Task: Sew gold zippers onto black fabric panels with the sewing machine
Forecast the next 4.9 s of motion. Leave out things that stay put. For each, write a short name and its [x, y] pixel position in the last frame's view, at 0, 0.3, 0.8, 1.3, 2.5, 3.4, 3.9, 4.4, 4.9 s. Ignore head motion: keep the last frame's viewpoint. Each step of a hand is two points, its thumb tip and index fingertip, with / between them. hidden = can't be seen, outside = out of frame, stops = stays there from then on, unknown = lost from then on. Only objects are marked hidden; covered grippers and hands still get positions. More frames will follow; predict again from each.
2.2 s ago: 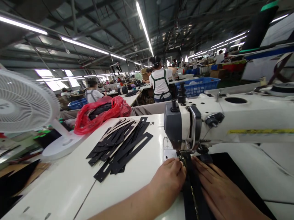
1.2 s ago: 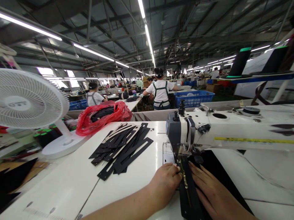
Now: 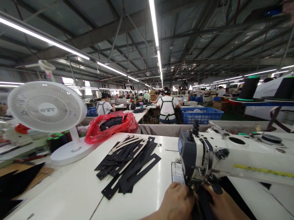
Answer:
black fabric panel with gold zipper: [214, 202] [214, 207] [218, 217] [224, 215] [211, 193] [208, 186] [207, 184] [205, 186] [205, 186]
left hand: [196, 207]/[193, 201] [197, 207]/[195, 202] [193, 209]/[197, 205] outside [194, 204]/[195, 201] [191, 198]/[194, 196] [190, 197]/[193, 196] [191, 200]/[192, 196] [189, 201]/[191, 198]
right hand: [201, 192]/[196, 195] [199, 191]/[195, 195] [202, 186]/[201, 193] outside [210, 204]/[197, 200] [205, 192]/[200, 196] [204, 191]/[199, 194] [204, 190]/[200, 194] [204, 191]/[198, 192]

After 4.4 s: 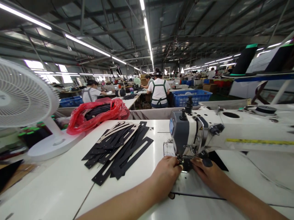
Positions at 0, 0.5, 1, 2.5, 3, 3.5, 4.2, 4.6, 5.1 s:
black fabric panel with gold zipper: [195, 160] [195, 160] [197, 160] [216, 179] [219, 189] [223, 201] [226, 202] [224, 198] [225, 199]
left hand: [182, 173]/[183, 170] [181, 174]/[182, 171] [181, 171]/[183, 169] [188, 203]/[189, 203] outside [184, 177]/[187, 171] [180, 170]/[181, 171] [182, 173]/[184, 171] [183, 175]/[185, 172]

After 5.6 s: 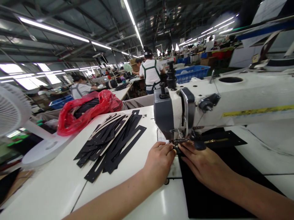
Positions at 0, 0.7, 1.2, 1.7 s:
black fabric panel with gold zipper: [218, 171] [218, 166] [205, 169] [195, 188]
left hand: [175, 153]/[178, 152] [175, 151]/[175, 152] [178, 158]/[174, 157] [180, 181]/[185, 177]
right hand: [184, 155]/[176, 145] [186, 153]/[177, 145] [204, 181]/[203, 160] unknown

